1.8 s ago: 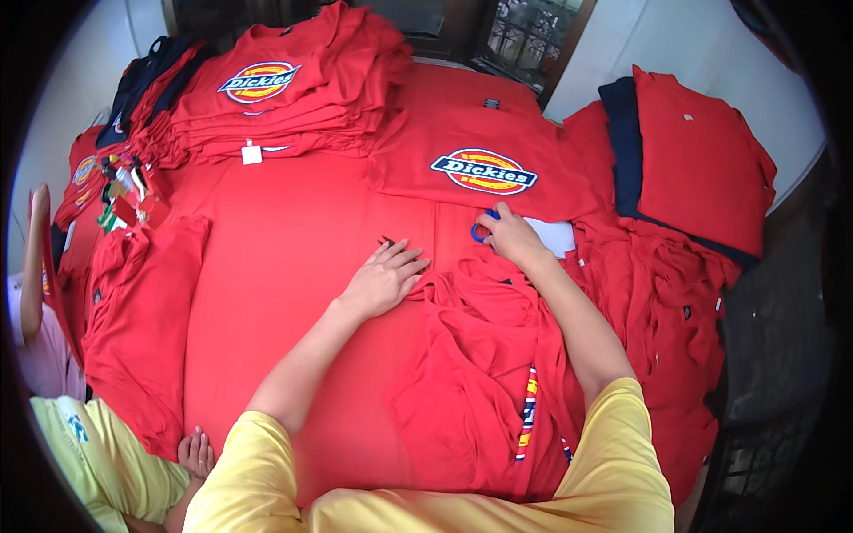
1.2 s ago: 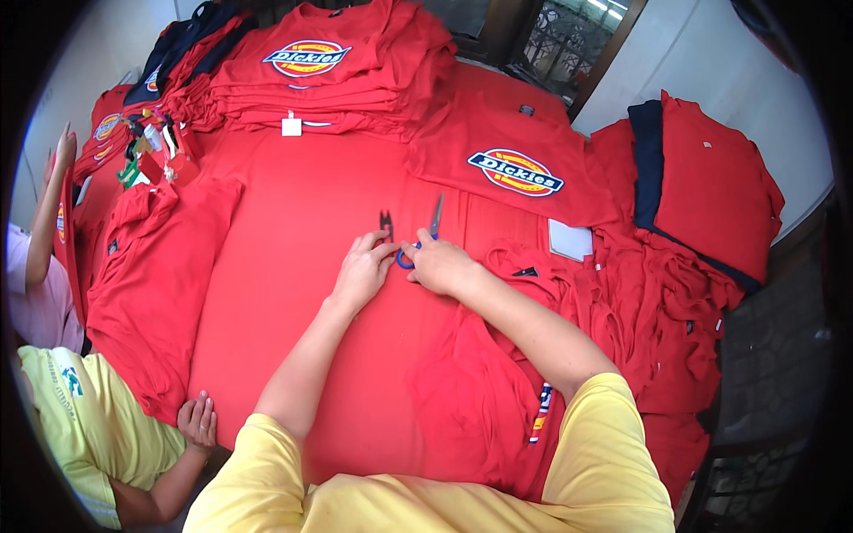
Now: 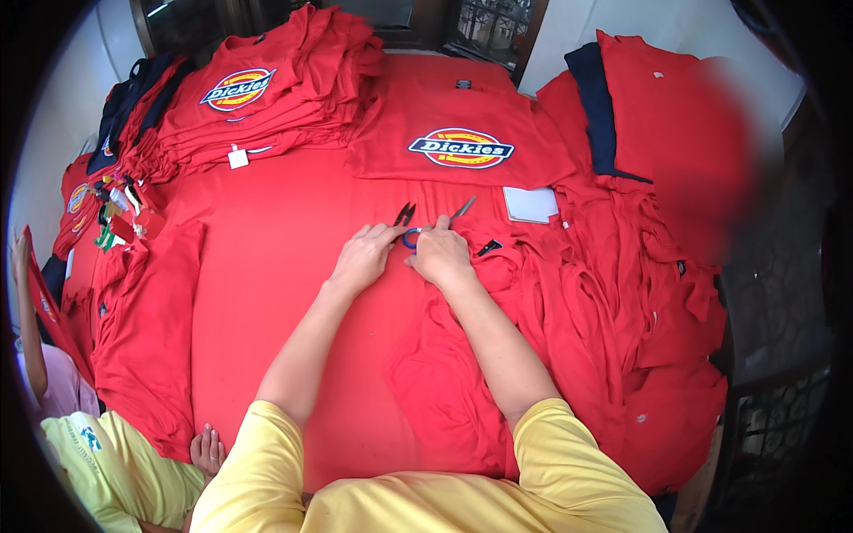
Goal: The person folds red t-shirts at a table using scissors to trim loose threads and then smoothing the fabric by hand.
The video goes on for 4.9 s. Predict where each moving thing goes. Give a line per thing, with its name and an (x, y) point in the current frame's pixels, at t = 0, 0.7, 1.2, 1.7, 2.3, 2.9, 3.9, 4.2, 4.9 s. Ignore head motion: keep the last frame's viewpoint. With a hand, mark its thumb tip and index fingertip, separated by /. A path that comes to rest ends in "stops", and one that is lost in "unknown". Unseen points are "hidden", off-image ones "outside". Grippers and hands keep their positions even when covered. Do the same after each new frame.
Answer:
black thread snips: (404, 217) (449, 205) stops
red sleeveless Dickies shirt: hidden hidden hidden (577, 362) (494, 501) outside outside hidden outside
left hand: (388, 246)/(401, 230) (425, 219)/(436, 208) (392, 371)/(388, 358) (432, 317)/(420, 296) (465, 509)/(481, 435) outside/(220, 523) unknown
right hand: (409, 265)/(429, 237) (404, 260)/(426, 237) (557, 220)/(558, 225) (585, 260)/(605, 255) outside/(413, 512) (450, 502)/(452, 482) outside unknown

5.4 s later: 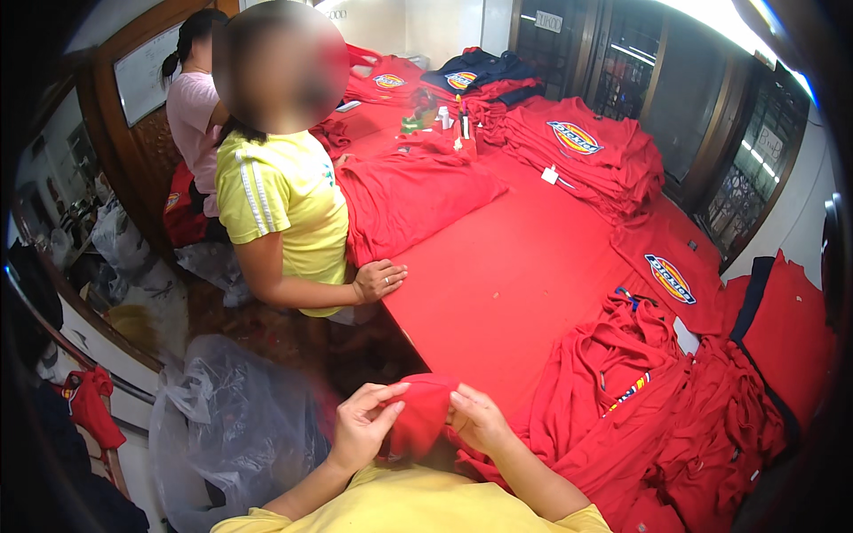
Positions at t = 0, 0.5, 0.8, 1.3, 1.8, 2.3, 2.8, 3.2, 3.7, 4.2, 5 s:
red sleeveless Dickies shirt: (421, 420) (423, 425) (428, 428) (447, 436) (448, 409) (437, 354) (495, 309) (485, 343) (479, 336) (489, 334) (491, 330)
left hand: (401, 408)/(404, 386) (414, 424)/(419, 390) (410, 430)/(422, 395) (386, 413)/(398, 398) (263, 359)/(314, 323) (329, 273)/(352, 269) (457, 139)/(457, 126) (497, 262)/(508, 245) (488, 231)/(495, 221) (519, 227)/(504, 224) (524, 251)/(529, 243)
right hand: (453, 394)/(429, 390) (446, 410)/(418, 399) (433, 419)/(422, 406) (479, 463)/(465, 445) (635, 439)/(618, 421) (586, 457)/(579, 426) (703, 335)/(693, 320) (593, 297)/(600, 289) (609, 296)/(623, 290) (595, 282)/(604, 289) (655, 313)/(657, 318)

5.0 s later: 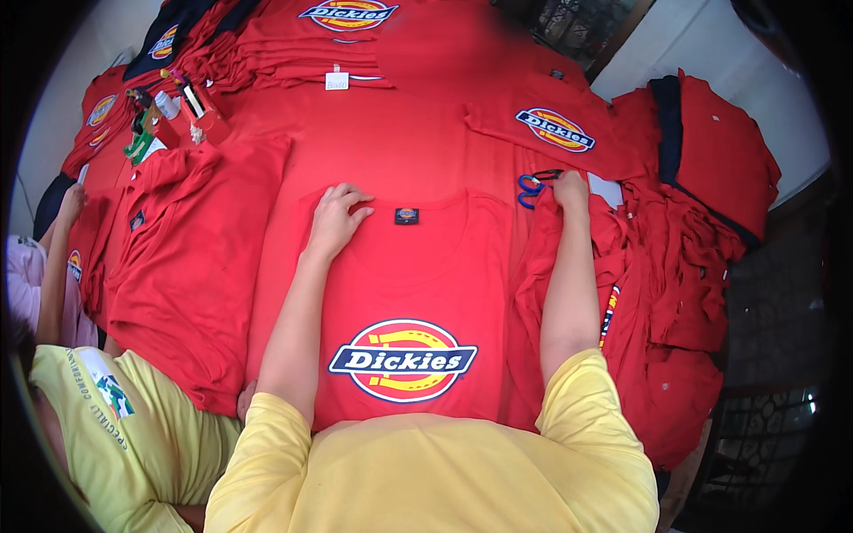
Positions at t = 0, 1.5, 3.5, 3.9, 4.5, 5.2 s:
black thread snips: (548, 175) (384, 196) (395, 197) (500, 166) (502, 167) (506, 173)
left hand: (368, 212)/(367, 195) (370, 192)/(366, 194) (363, 187)/(364, 187) (331, 194)/(317, 190) (302, 188)/(290, 183) (311, 201)/(331, 204)
right hand: (559, 177)/(561, 179) (374, 199)/(385, 193) (400, 196)/(404, 190) (487, 176)/(496, 167) (497, 189)/(505, 190) (512, 222)/(503, 230)

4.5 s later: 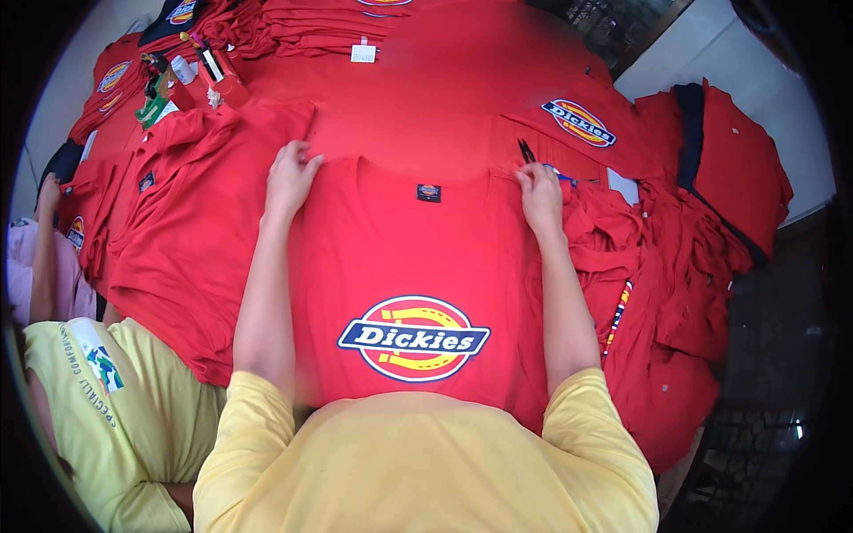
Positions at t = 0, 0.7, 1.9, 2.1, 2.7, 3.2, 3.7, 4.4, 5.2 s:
red sleeveless Dickies shirt: (414, 313) (417, 316) (415, 314) (414, 316) (416, 321) (410, 338) (409, 343) (414, 342) (414, 317)
left hand: (322, 158)/(310, 152) (333, 171)/(352, 175) (311, 138)/(343, 151) (315, 141)/(346, 156) (350, 178)/(370, 185) (443, 387)/(452, 307) (427, 344)/(432, 306) (391, 289)/(408, 279) (343, 140)/(354, 143)
right hand: (520, 175)/(527, 177) (533, 209)/(523, 216) (543, 183)/(521, 178) (537, 187)/(518, 181) (503, 207)/(501, 226) (433, 370)/(431, 309) (458, 365)/(432, 307) (446, 258)/(438, 263) (473, 251)/(464, 222)

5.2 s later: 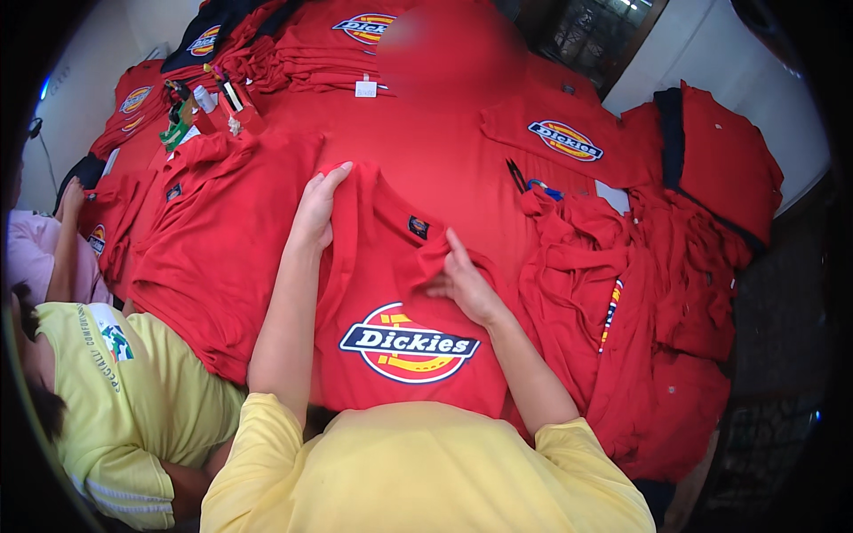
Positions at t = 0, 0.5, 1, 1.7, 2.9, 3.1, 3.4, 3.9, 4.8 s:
red sleeveless Dickies shirt: (411, 320) (415, 324) (413, 324) (445, 348) (447, 340) (433, 351) (418, 342) (411, 331) (401, 325)
left hand: (344, 162)/(354, 165) (332, 181)/(342, 184) (353, 214)/(347, 195) (409, 417)/(417, 397) (400, 380)/(394, 367) (330, 315)/(328, 319) (271, 277)/(271, 273) (394, 304)/(396, 287) (352, 274)/(339, 260)
right hand: (463, 257)/(456, 235) (520, 188)/(523, 177) (422, 192)/(417, 174) (506, 238)/(500, 227) (423, 369)/(424, 363) (498, 304)/(503, 296) (523, 245)/(531, 243) (453, 278)/(452, 274) (438, 334)/(448, 327)

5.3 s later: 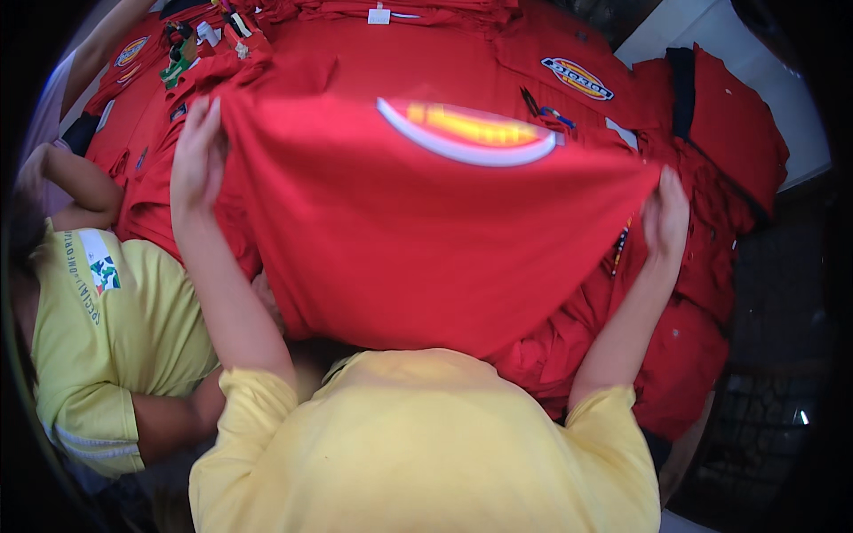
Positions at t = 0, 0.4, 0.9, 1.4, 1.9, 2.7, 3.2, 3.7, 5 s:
red sleeveless Dickies shirt: (426, 213) (398, 150) (398, 138) (395, 134) (399, 144) (401, 150) (380, 141) (416, 139) (424, 140)
left hand: (211, 106)/(219, 97) (317, 164)/(301, 131) (296, 254)/(294, 232) (243, 216)/(238, 195) (241, 234)/(237, 204) (247, 254)/(259, 223) (252, 251)/(261, 220) (383, 242)/(388, 225) (385, 244)/(389, 229)
right hand: (663, 167)/(653, 167) (517, 183)/(521, 152) (504, 197)/(511, 196) (516, 202)/(520, 183) (548, 222)/(553, 209) (550, 231)/(551, 216) (550, 231)/(549, 216) (540, 227)/(536, 215) (538, 226)/(535, 214)

